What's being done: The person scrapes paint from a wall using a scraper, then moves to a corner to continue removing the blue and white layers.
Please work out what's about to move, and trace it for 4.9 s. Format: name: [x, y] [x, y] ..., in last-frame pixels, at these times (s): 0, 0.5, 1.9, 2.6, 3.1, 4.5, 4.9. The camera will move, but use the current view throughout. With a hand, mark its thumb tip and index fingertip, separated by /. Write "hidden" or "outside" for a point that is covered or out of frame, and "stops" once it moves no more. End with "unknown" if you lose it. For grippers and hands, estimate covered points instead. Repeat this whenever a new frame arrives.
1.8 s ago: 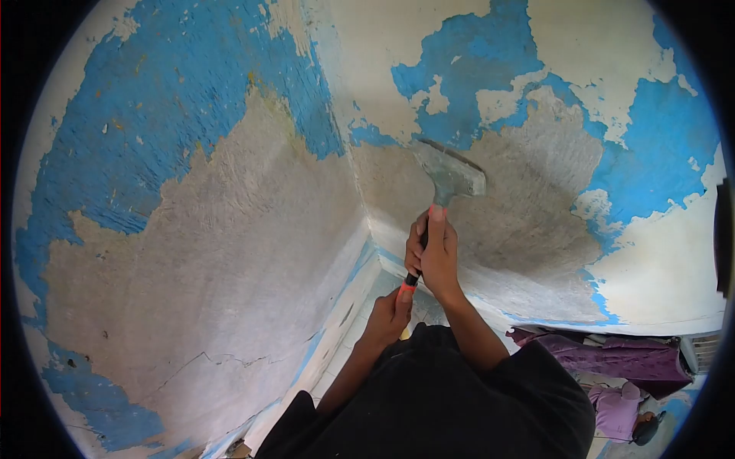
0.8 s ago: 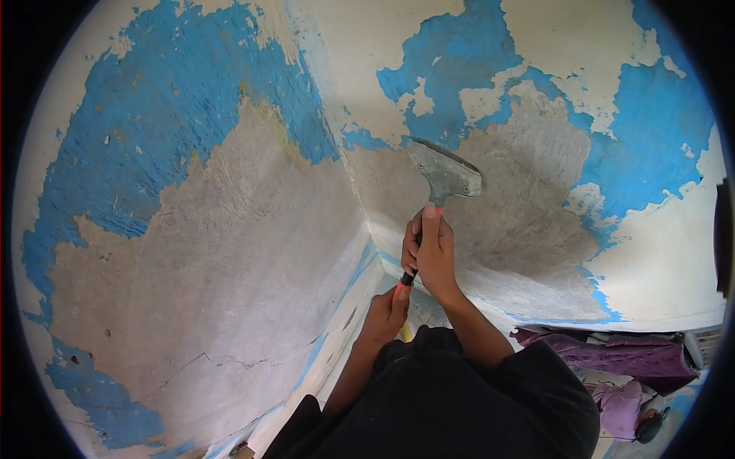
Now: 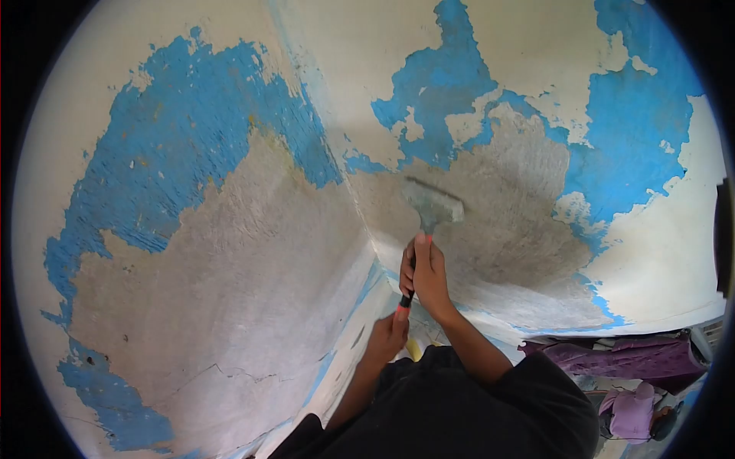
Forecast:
paint scraper with black and orange handle: [426, 231] [430, 217] [435, 233] [431, 233] [442, 218] [444, 219] [448, 228]
left hand: [403, 311]/[405, 335] [407, 306]/[409, 333] [411, 314]/[413, 338] [400, 321]/[413, 336] [411, 314]/[426, 329] [406, 314]/[416, 327] [409, 318]/[420, 327]
right hand: [422, 233]/[413, 263] [427, 222]/[417, 253] [434, 235]/[420, 257] [428, 234]/[416, 256] [438, 224]/[423, 247] [441, 223]/[424, 246] [443, 232]/[426, 254]

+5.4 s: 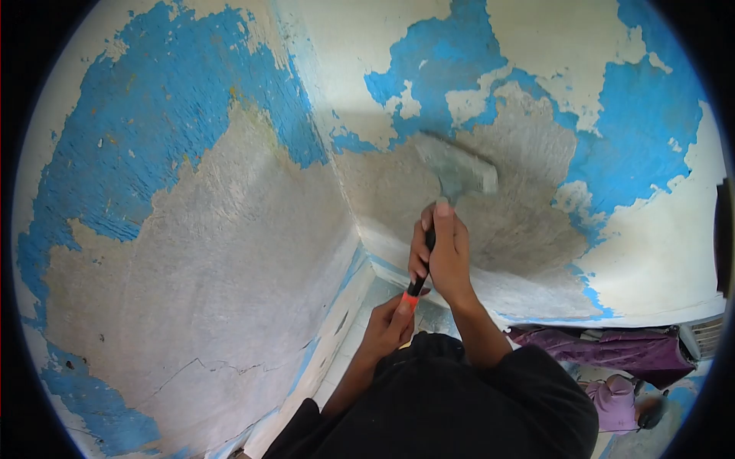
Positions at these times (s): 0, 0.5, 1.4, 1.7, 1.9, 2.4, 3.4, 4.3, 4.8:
paint scraper with black and orange handle: [448, 199] [445, 213] [443, 204] [447, 201] [446, 206] [457, 210] [390, 222] [360, 192] [365, 207]
left hand: [406, 301]/[420, 311] [398, 308]/[413, 306] [399, 300]/[415, 299] [401, 299]/[416, 294] [404, 300]/[418, 295] [411, 305]/[424, 300] [378, 295]/[390, 308] [346, 270]/[358, 291] [349, 280]/[359, 301]
right hand: [446, 202]/[427, 229] [440, 215]/[421, 239] [444, 207]/[423, 232] [443, 205]/[424, 231] [444, 205]/[426, 230] [452, 214]/[433, 238] [382, 223]/[381, 243] [344, 190]/[345, 215] [352, 207]/[351, 230]

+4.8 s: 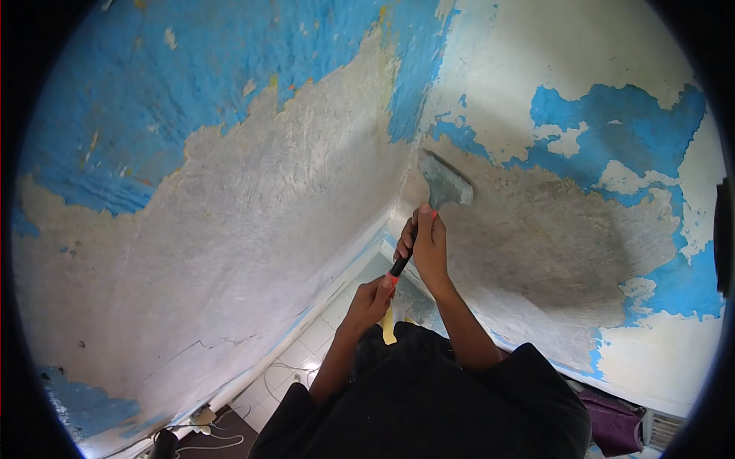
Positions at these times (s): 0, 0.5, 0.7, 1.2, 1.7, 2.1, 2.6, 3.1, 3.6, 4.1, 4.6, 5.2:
paint scraper with black and orange handle: [434, 205] [429, 207] [440, 194] [427, 203] [429, 205] [431, 205] [439, 191] [439, 193] [439, 201] [446, 201] [441, 192] [441, 195]
left hand: [389, 277]/[390, 299] [387, 280]/[389, 301] [389, 273]/[392, 295] [382, 277]/[387, 299] [391, 280]/[401, 300] [393, 278]/[401, 297] [391, 272]/[399, 293] [392, 276]/[398, 298] [394, 280]/[400, 301] [397, 281]/[403, 303] [398, 278]/[408, 302] [397, 282]/[408, 309]
right hand: [427, 204]/[413, 227] [427, 207]/[414, 230] [434, 191]/[420, 215] [421, 202]/[410, 226] [422, 205]/[414, 228] [423, 205]/[416, 229] [430, 190]/[418, 216] [433, 194]/[419, 218] [434, 200]/[421, 227] [440, 200]/[428, 231] [435, 193]/[424, 222] [433, 197]/[424, 225]

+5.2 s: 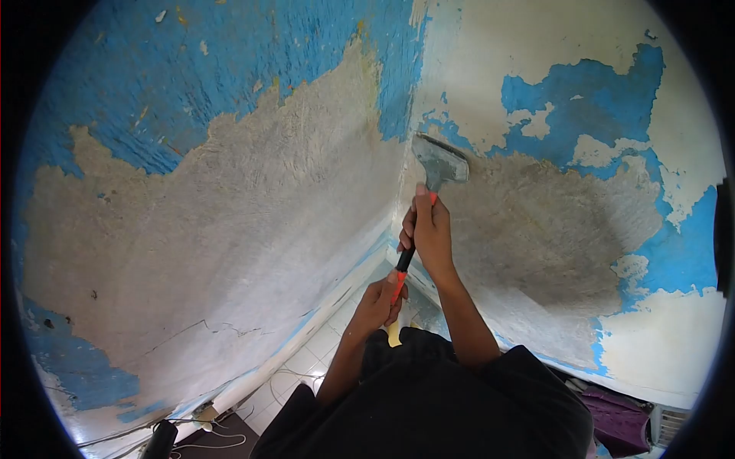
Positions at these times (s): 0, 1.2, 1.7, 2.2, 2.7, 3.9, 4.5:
left hand: [393, 273]/[405, 300] [394, 273]/[406, 302] [394, 271]/[406, 299] [397, 270]/[406, 293] [399, 266]/[405, 291] [389, 252]/[394, 277] [382, 250]/[385, 278]
right hand: [423, 188]/[416, 215] [425, 182]/[418, 211] [421, 187]/[412, 212] [427, 191]/[409, 205] [423, 187]/[407, 203] [427, 169]/[411, 192] [420, 179]/[404, 198]

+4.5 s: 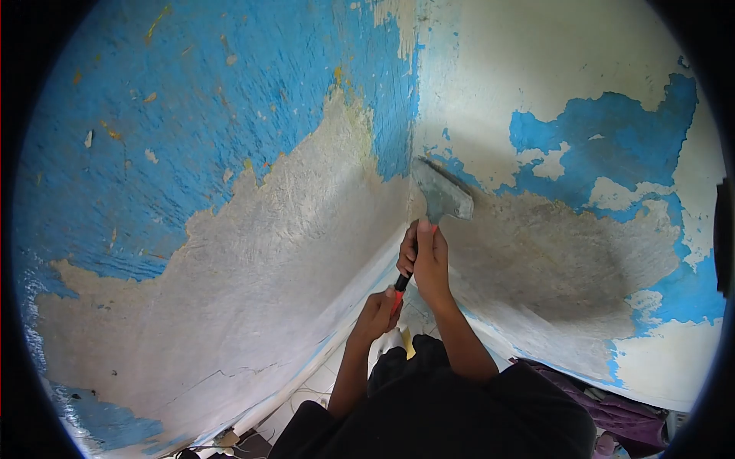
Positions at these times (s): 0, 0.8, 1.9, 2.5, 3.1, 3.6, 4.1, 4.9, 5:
left hand: [392, 287]/[397, 314] [387, 291]/[389, 321] [381, 292]/[382, 322] [383, 289]/[384, 318] [386, 288]/[388, 318] [390, 296]/[389, 322] [394, 293]/[395, 320] [393, 301]/[393, 327] [393, 304]/[392, 329]

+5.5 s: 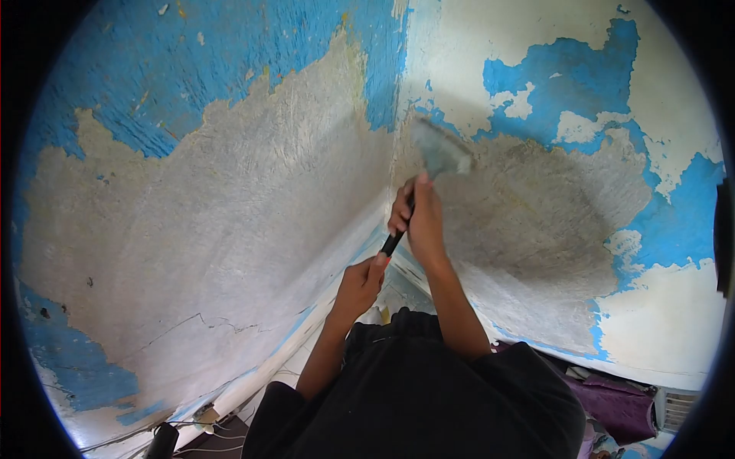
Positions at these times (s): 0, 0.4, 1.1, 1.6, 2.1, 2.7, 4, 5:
paint scraper with black and orange handle: [428, 174] [430, 186] [430, 183] [426, 158] [423, 176] [423, 161] [428, 176] [429, 179]
left hand: [380, 255]/[378, 284] [387, 262]/[387, 290] [392, 258]/[391, 287] [382, 243]/[382, 277] [380, 257]/[385, 280] [377, 257]/[389, 256] stops

